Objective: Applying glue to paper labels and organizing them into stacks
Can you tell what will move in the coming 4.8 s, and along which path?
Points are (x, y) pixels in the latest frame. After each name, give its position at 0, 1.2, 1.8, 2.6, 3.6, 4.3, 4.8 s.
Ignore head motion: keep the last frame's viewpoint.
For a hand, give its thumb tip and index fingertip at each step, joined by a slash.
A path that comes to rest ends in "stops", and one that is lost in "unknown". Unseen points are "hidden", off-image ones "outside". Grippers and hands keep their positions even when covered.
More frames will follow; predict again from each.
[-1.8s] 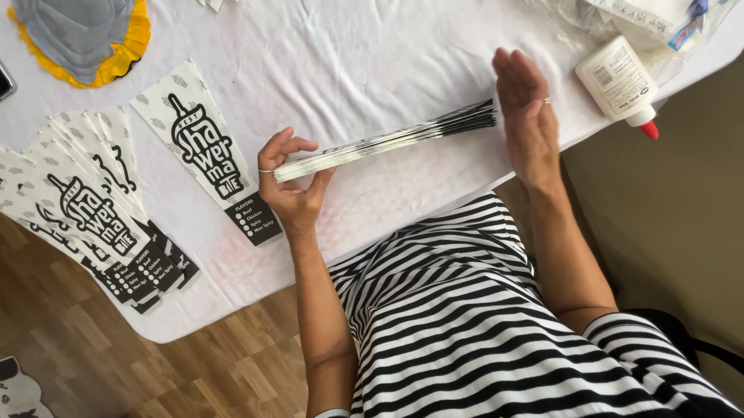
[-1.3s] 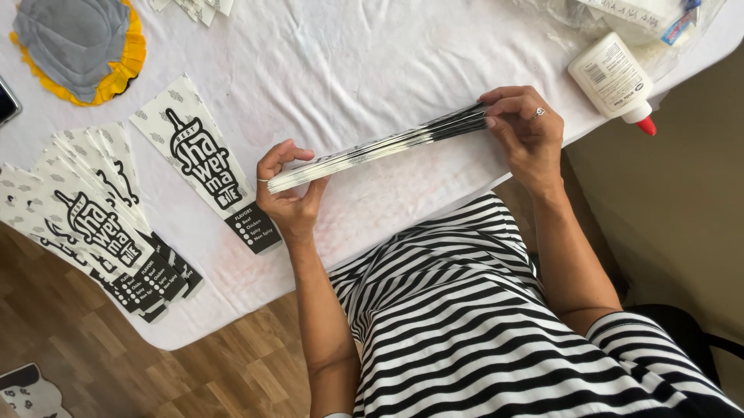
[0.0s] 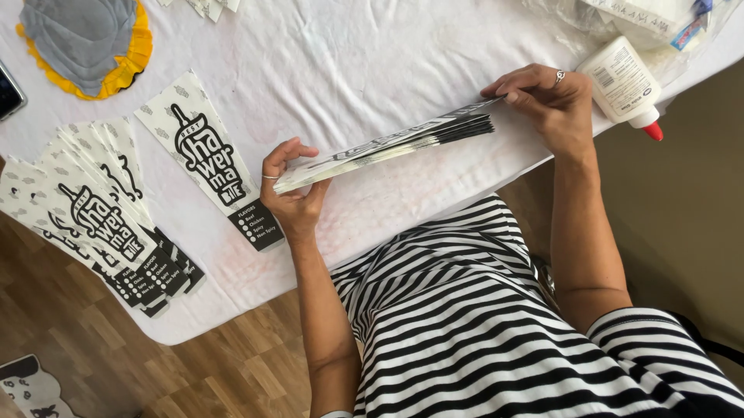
stack of printed paper labels: (384, 149) (384, 146) (390, 153) (313, 239) (354, 307) (330, 210) hidden
left hand: (332, 166)/(296, 143) (334, 160)/(302, 142) (344, 172)/(310, 146) (466, 316)/(402, 251) (342, 286)/(349, 275) (310, 193)/(306, 184) (233, 193)/(224, 173)
right hand: (501, 94)/(503, 95) (489, 109)/(476, 98) (469, 143)/(496, 77) (450, 258)/(451, 241) (358, 283)/(358, 271) (360, 201)/(314, 143) unknown

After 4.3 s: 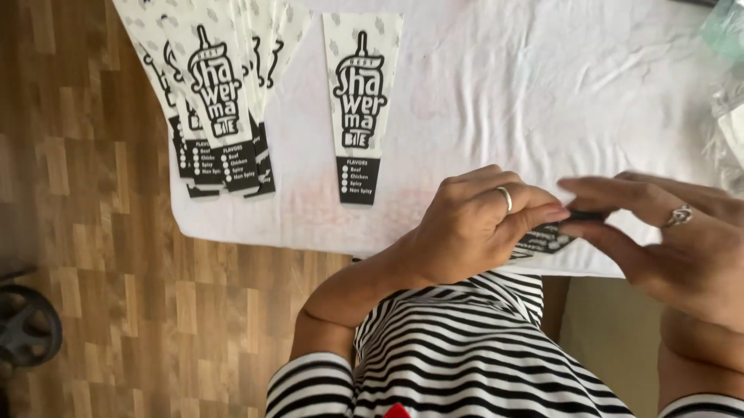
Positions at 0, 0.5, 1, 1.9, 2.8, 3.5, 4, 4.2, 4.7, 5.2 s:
black and white shawarma label: (360, 107) (359, 103) (495, 111) (526, 162) (536, 187) (534, 193) (663, 186) (675, 209) stops
black and white shawarma label: hidden hidden hidden hidden hidden hidden (411, 124) (500, 158) (519, 176) (520, 183)
left hand: (556, 215)/(552, 204) (367, 146)/(374, 125) (504, 173)/(509, 134) (502, 262)/(499, 235) (506, 255)/(500, 251) (350, 188)/(350, 167) (414, 188)/(410, 162) (520, 219)/(498, 182) (507, 267)/(508, 249) (513, 260)/(509, 256)

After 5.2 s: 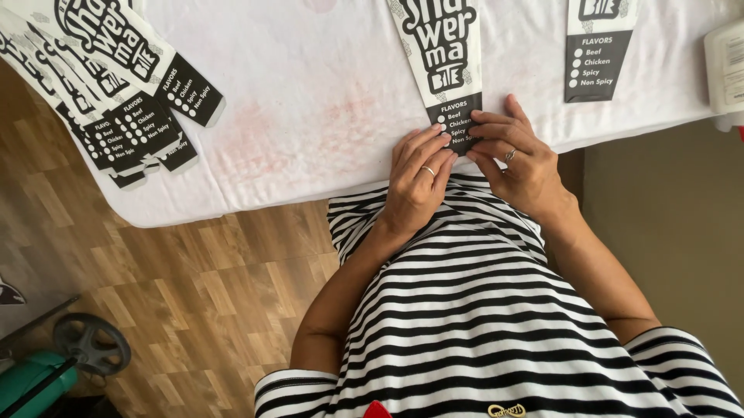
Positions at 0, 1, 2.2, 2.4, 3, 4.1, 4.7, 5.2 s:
black and white shawarma label: (602, 7) outside outside outside outside outside outside outside
black and white shawarma label: (442, 55) outside outside outside outside stops
black and white shawarma label: (128, 42) (128, 42) (128, 42) (128, 42) (128, 42) (201, 20) outside outside
left hand: (460, 153)/(454, 149) (526, 89)/(545, 52) (500, 112)/(524, 74) (516, 83)/(539, 43) (532, 89)/(554, 53) (260, 86)/(229, 54) (442, 122)/(438, 102) (442, 104)/(438, 95)
right hand: (465, 148)/(476, 150) (602, 75)/(609, 43) (608, 79)/(615, 48) (594, 81)/(615, 48) (587, 75)/(615, 41) (607, 64)/(627, 39) (449, 113)/(452, 100) (449, 101)/(459, 100)

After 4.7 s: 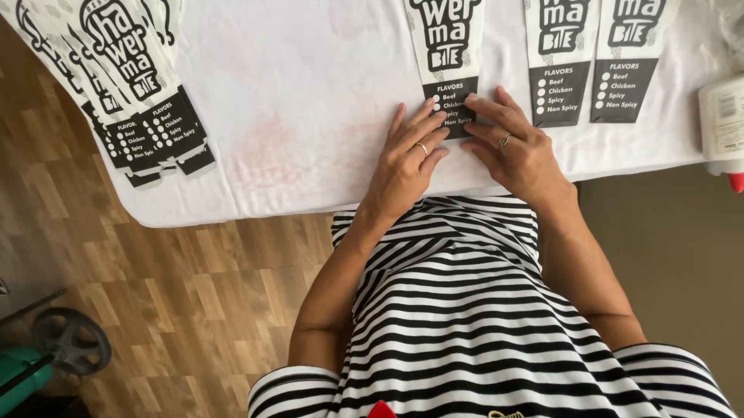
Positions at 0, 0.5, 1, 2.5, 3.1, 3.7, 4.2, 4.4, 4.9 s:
black and white shawarma label: (445, 34) (446, 32) (459, 30) (499, 25) stops
black and white shawarma label: (136, 63) (136, 63) (136, 63) (327, 30) (416, 31) (429, 35) stops
left hand: (453, 147)/(451, 129) (455, 131)/(452, 122) (443, 129)/(469, 100) (363, 96)/(331, 62) (421, 136)/(420, 119) (442, 143)/(436, 123) (442, 140)/(439, 130) (439, 139)/(440, 127) (439, 137)/(436, 134)
right hand: (461, 140)/(465, 128) (461, 129)/(471, 129) (520, 125)/(519, 101) (521, 116)/(528, 100) (434, 136)/(434, 108) (446, 148)/(452, 134) (448, 143)/(454, 132) (450, 144)/(454, 133) (451, 136)/(455, 131)

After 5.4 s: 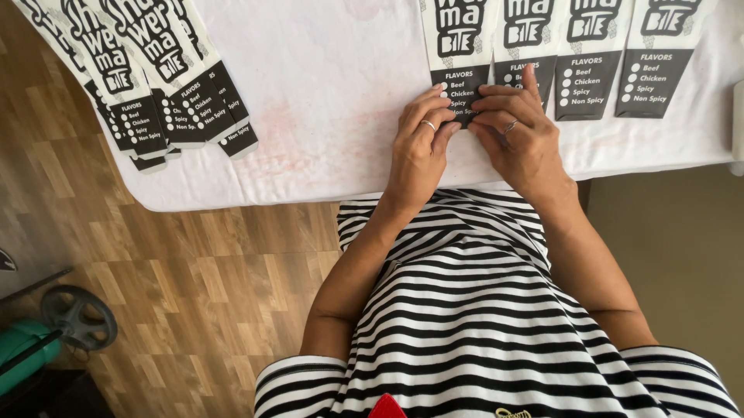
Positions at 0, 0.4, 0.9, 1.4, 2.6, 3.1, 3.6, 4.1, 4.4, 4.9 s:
black and white shawarma label: hidden hidden (325, 19) (409, 15) (403, 24) stops
black and white shawarma label: hidden hidden (241, 23) (248, 27) (248, 27) (248, 27) (247, 22) (328, 35) stops
left hand: (456, 120)/(455, 117) (347, 119)/(357, 96) (354, 106)/(363, 72) (421, 115)/(433, 79) (407, 129)/(405, 124) (402, 123)/(404, 116) (334, 91)/(314, 62) (370, 128)/(365, 104) (354, 137)/(353, 122) (360, 141)/(352, 123)
right hand: (470, 122)/(476, 122) (479, 114)/(475, 116) (480, 116)/(471, 113) (483, 118)/(472, 114) (416, 134)/(422, 125) (418, 121)/(425, 118) (431, 119)/(409, 116) (425, 121)/(403, 113) (368, 141)/(368, 128) (368, 136)/(369, 131)

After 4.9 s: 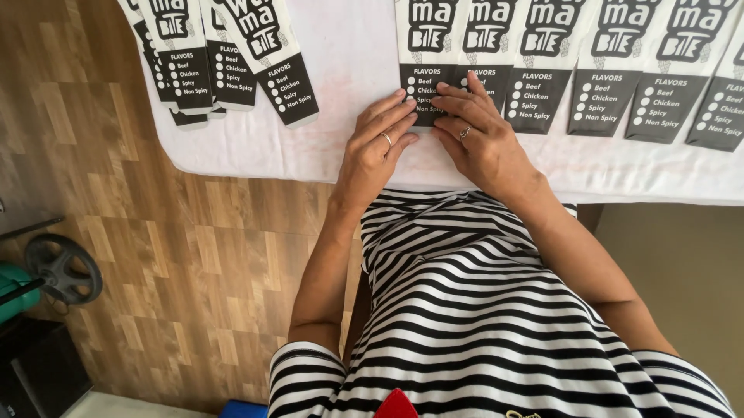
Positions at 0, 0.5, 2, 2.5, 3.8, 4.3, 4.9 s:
black and white shawarma label: (258, 23) (258, 23) (297, 18) (372, 16) (365, 20) stops
black and white shawarma label: hidden hidden (227, 29) (227, 29) (227, 29) (227, 29) (304, 21)
left hand: (419, 132)/(418, 112) (424, 135)/(417, 114) (338, 111)/(322, 75) (390, 119)/(377, 93) (367, 117)/(363, 113) (308, 107)/(312, 83) (345, 108)/(334, 76)
right hand: (431, 128)/(434, 124) (427, 134)/(434, 124) (436, 121)/(426, 110) (437, 122)/(422, 107) (380, 118)/(385, 123) (387, 116)/(385, 116) (382, 118)/(371, 112)

